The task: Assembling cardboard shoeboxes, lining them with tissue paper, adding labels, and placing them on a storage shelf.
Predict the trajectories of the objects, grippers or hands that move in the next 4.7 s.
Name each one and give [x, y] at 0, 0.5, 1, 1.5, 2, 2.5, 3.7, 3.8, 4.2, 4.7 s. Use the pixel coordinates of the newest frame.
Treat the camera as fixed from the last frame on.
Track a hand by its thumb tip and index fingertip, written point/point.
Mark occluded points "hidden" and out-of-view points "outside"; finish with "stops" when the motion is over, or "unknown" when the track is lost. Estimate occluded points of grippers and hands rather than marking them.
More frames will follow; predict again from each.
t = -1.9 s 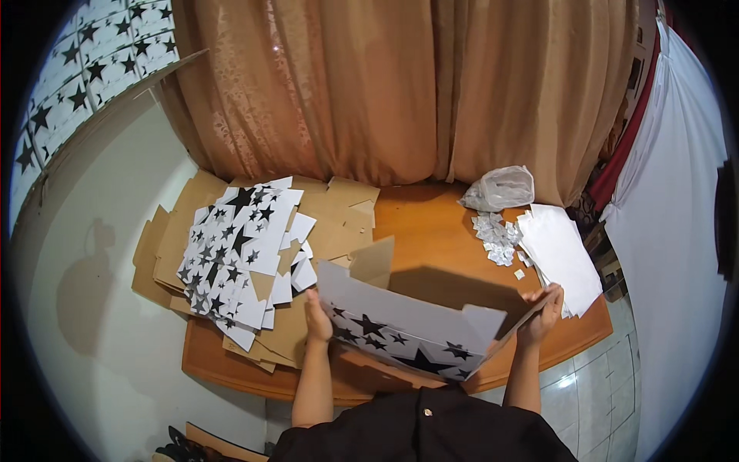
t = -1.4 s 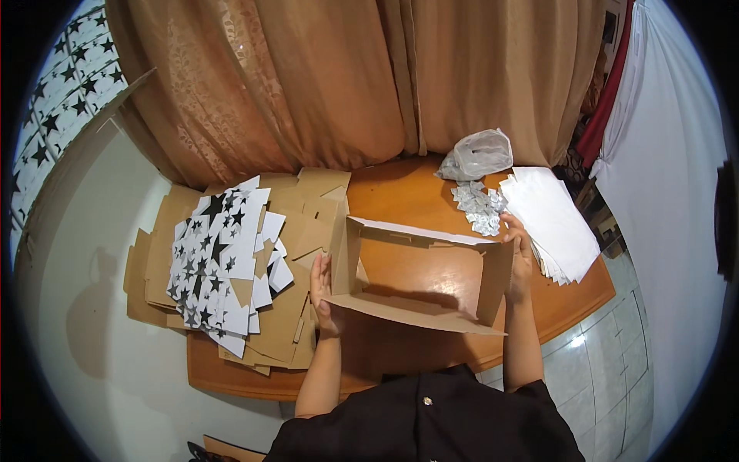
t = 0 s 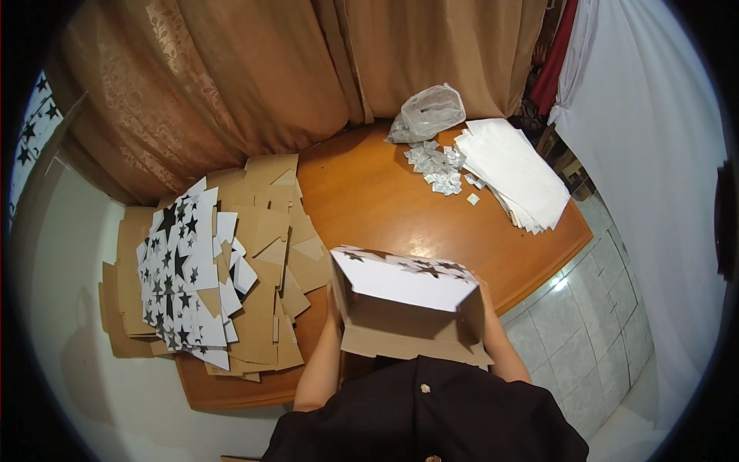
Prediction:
white star-patterned cardboard shoebox: [409, 303] [415, 304] [416, 314] [414, 303] [408, 285] [405, 284] [400, 262] [400, 259] [404, 266] [398, 266]
left hand: [333, 277]/[349, 277] [344, 288]/[362, 294] [350, 290]/[353, 292] [332, 272]/[335, 251] [368, 279]/[366, 256] [362, 267]/[355, 230] [373, 241]/[371, 220] [373, 238]/[370, 218] [382, 268]/[381, 245] [395, 283]/[383, 244]
right hand: [469, 273]/[456, 278] [474, 252]/[462, 255] [478, 267]/[472, 268] [465, 289]/[473, 237] [477, 267]/[480, 231] [482, 260]/[482, 253] [475, 262]/[485, 234] [458, 295]/[458, 266] [440, 282]/[442, 259] [459, 277]/[477, 251]

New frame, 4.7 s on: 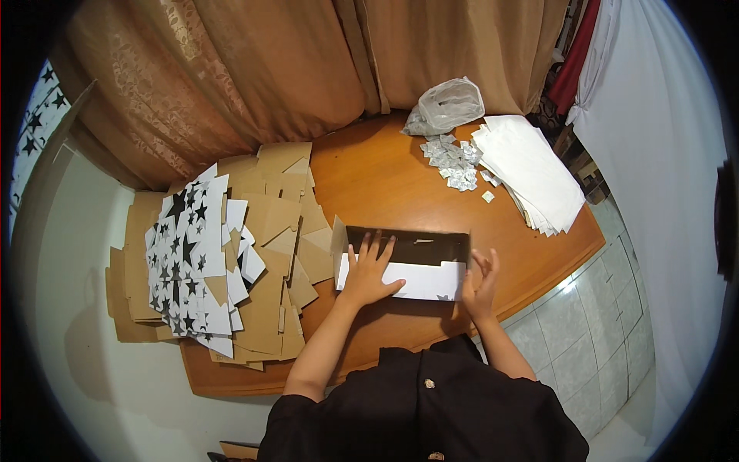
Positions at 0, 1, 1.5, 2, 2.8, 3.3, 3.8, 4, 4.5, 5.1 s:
white star-patterned cardboard shoebox: [406, 263] [403, 256] [403, 260] [401, 259] [401, 234] [407, 246] [406, 247] [409, 248] [408, 249] [402, 247]
left hand: [402, 280]/[391, 240] [349, 273]/[332, 252] [378, 276]/[366, 258] [363, 264]/[331, 245] [331, 225]/[341, 224] [347, 272]/[335, 245] [351, 287]/[342, 266] [356, 283]/[340, 269] [357, 278]/[346, 261] [380, 307]/[382, 300]
right hand: [467, 277]/[487, 251] [446, 254]/[451, 231] [448, 251]/[457, 233] [444, 252]/[459, 230] [493, 219]/[472, 221] [476, 251]/[472, 231] [467, 270]/[470, 247] [469, 269]/[473, 246] [471, 272]/[468, 258] [450, 295]/[451, 291]

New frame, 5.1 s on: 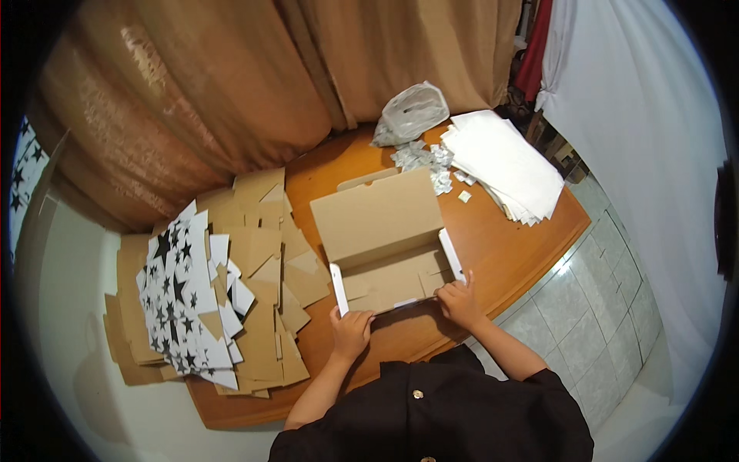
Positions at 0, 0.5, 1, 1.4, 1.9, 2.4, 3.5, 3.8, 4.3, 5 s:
white tissue paper sheet: [506, 164] [506, 164] [506, 164] [508, 161] [506, 164] [521, 155] [449, 215] [414, 220] [401, 271] [397, 270]
left hand: [372, 321]/[372, 314] [396, 296]/[390, 287] [415, 270]/[413, 266] [446, 242]/[445, 240] [443, 246]/[443, 243] [455, 240]/[455, 238] [385, 211]/[386, 221] [354, 214]/[359, 216] [338, 235]/[336, 231] [411, 298]/[423, 281]
right hand: [439, 300]/[439, 296] [487, 214]/[487, 208] [493, 188]/[492, 185] [480, 191]/[483, 186] [469, 176]/[468, 177] [492, 148]/[492, 146] [496, 156]/[489, 159] [481, 176]/[474, 154] [440, 205]/[445, 180] [420, 210]/[428, 188]

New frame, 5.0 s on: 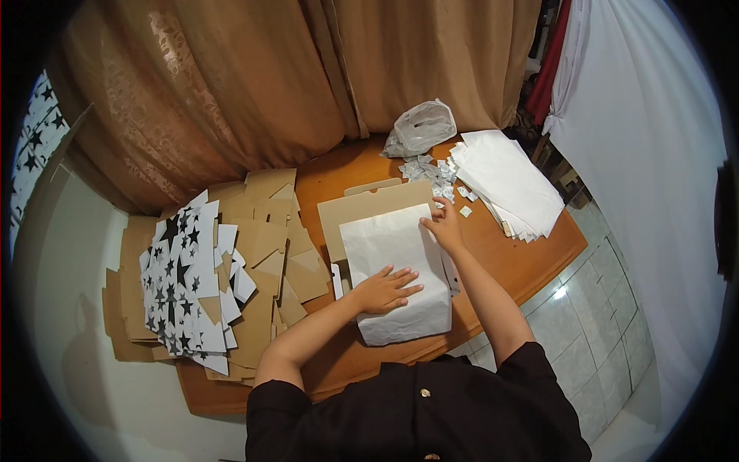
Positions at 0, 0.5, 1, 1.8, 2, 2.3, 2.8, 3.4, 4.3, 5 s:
white tissue paper sheet: [396, 275] [397, 279] [395, 280] [396, 279] [398, 283] [398, 291] [399, 290] [406, 277] [393, 278] [398, 280]
left hand: [407, 303]/[420, 288] [404, 293]/[415, 281] [398, 305]/[392, 304] [406, 285]/[412, 287] [426, 287]/[430, 279] [422, 295]/[431, 280] [418, 279]/[420, 271] [412, 306]/[412, 284] [368, 292]/[368, 289] [367, 292]/[374, 288]
right hand: [423, 220]/[433, 200] [418, 224]/[421, 220] [396, 287]/[379, 280] [442, 220]/[417, 232] [492, 194]/[472, 195] [467, 218]/[466, 212] [448, 206]/[449, 202] [465, 304]/[455, 287] [433, 281]/[438, 272] [439, 287]/[451, 283]

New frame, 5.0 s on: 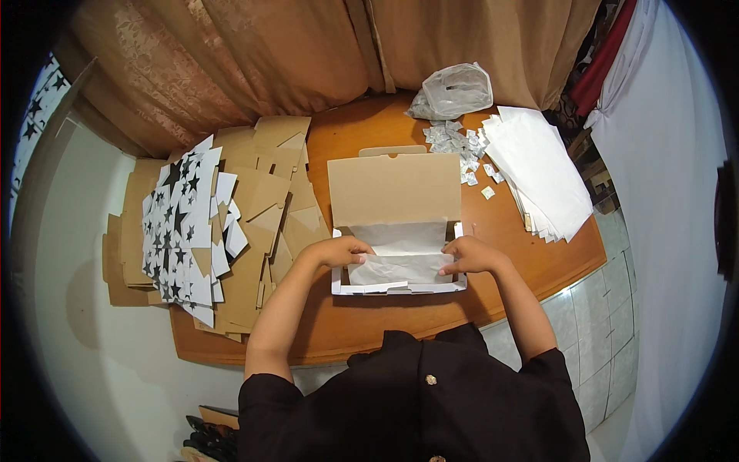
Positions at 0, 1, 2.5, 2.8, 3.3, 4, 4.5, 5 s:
white star-patterned cardboard shoebox: [397, 233] [397, 233] [392, 236] [395, 235] [397, 234] [386, 244] [388, 251] [387, 254]
left hand: [364, 263]/[373, 259] [382, 249]/[380, 247] [336, 253]/[323, 230] [339, 262]/[337, 233] [368, 294]/[369, 283] [392, 290]/[395, 285] [393, 297]/[395, 294] [384, 297]/[381, 285]
right hand: [442, 272]/[456, 269] [432, 254]/[437, 223] [457, 248]/[455, 234] [460, 258]/[463, 243] [469, 221]/[487, 208] [426, 260]/[438, 240] [411, 282]/[417, 258] [419, 292]/[414, 278]

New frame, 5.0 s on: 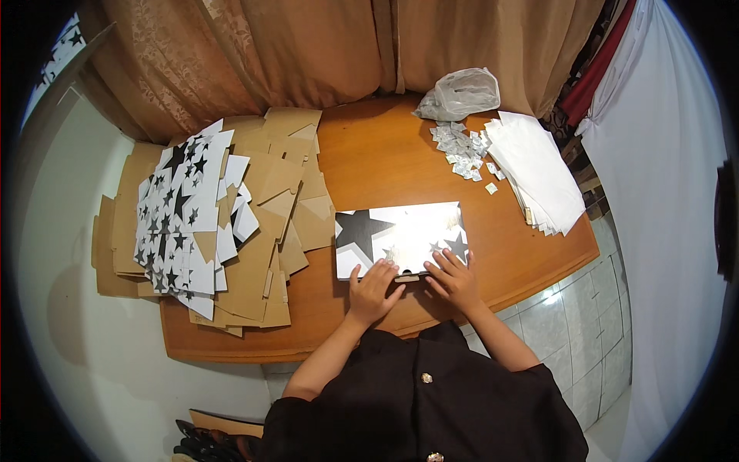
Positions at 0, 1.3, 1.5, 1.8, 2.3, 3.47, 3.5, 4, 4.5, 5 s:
white star-patterned cardboard shoebox: [401, 241] [402, 238] [402, 238] [402, 235] [402, 242] [342, 318] [327, 336] hidden hidden hidden
left hand: [398, 284]/[396, 271] [397, 272]/[393, 265] [397, 272]/[392, 266] [396, 268]/[392, 263] [400, 282]/[396, 274] [372, 383]/[318, 364] [366, 400]/[310, 381] unknown
right hand: [431, 279]/[427, 265] [413, 276]/[410, 271] [414, 271]/[414, 265] [412, 266]/[417, 263] [438, 228]/[449, 202] [440, 381]/[418, 305] [435, 393]/[409, 316] outside unknown

